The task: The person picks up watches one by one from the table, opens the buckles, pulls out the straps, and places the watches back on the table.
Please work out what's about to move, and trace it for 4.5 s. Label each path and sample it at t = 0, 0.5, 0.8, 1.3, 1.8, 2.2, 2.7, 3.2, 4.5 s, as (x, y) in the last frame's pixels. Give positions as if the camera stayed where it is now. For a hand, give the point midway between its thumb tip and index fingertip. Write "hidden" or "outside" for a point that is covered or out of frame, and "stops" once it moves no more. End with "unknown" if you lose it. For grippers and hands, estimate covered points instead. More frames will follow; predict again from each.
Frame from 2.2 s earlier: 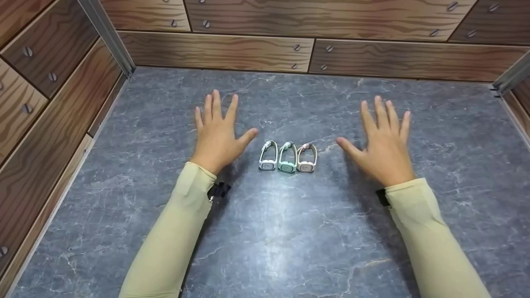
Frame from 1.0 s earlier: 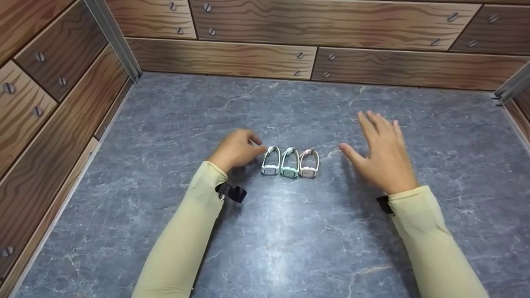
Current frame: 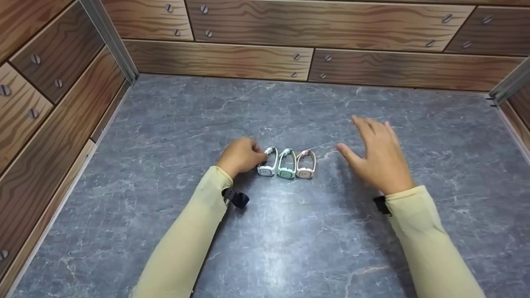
white strap watch: (267, 163) (270, 150) (278, 143) (295, 136) (310, 143) (317, 149) (318, 155) (317, 160) (314, 161)
left hand: (271, 162) (275, 147) (281, 140) (297, 131) (316, 141) (321, 149) (323, 156) stops
right hand: (350, 136) (351, 135) (350, 135) (350, 135) (350, 133) (331, 143) (335, 154) (335, 156) (332, 154)

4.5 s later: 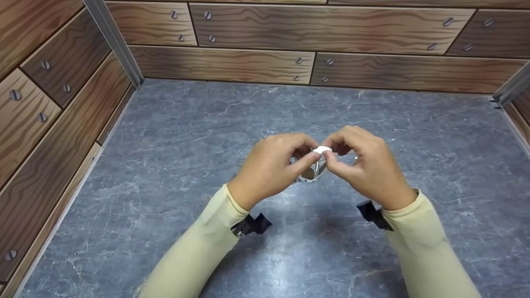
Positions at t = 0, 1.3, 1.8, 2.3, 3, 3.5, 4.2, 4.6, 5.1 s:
white strap watch: (316, 163) (317, 162) (319, 161) (322, 158) (323, 157) (325, 157) (316, 164) stops
left hand: (327, 158) (328, 154) (328, 155) (328, 156) (326, 160) (325, 169) (324, 162) (322, 157) (328, 159)
right hand: (333, 156) (332, 152) (335, 150) (339, 147) (339, 145) (338, 144) (327, 154) (328, 150) (328, 155)

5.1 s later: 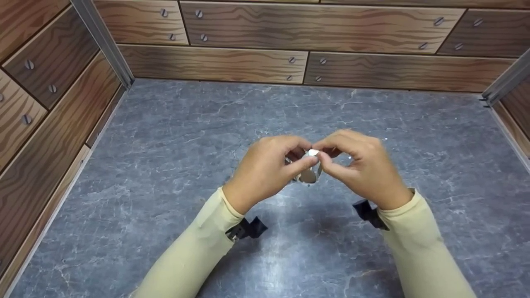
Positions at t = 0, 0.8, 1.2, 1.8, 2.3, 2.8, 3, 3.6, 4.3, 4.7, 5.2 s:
white strap watch: (311, 166) (310, 166) (308, 167) (306, 172) (307, 171) (307, 179) (308, 180) (310, 176) (309, 181) stops
left hand: (323, 160) (322, 163) (322, 165) (324, 168) (324, 171) (325, 176) (327, 173) (326, 163) (327, 174) (321, 174) (321, 168)
right hand: (323, 156) (326, 161) (323, 157) (322, 165) (327, 172) (330, 175) (332, 172) (332, 161) (329, 173) (328, 174) (329, 168)

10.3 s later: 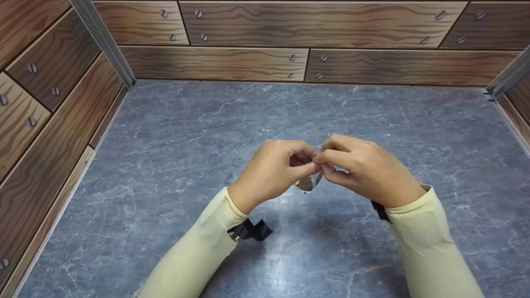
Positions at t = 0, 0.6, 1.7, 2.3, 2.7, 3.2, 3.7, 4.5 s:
white strap watch: (311, 177) (313, 175) (312, 174) (313, 168) stops
left hand: (328, 169) (328, 164) (326, 165) (323, 158) stops
right hand: (327, 168) (329, 162) (322, 161) (323, 150) (324, 147) (324, 149) (325, 150) (330, 147)

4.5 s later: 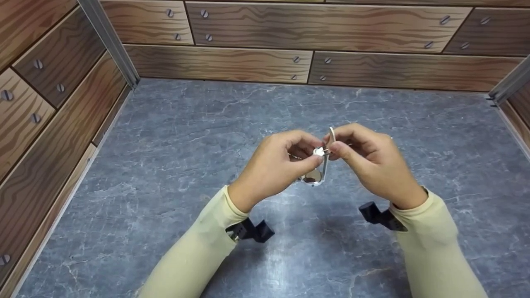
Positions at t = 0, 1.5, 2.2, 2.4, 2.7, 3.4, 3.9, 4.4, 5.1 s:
white strap watch: (317, 166) (315, 169) (312, 173) (311, 173) (311, 174) (312, 172) (316, 172) (318, 170) (315, 164)
left hand: (329, 158) (327, 165) (327, 167) (326, 169) (325, 169) (325, 170) (328, 160) (330, 161) (328, 154)
right hand: (334, 149) (328, 156) (328, 159) (327, 160) (328, 160) (330, 160) (334, 157) (333, 154) (329, 157)

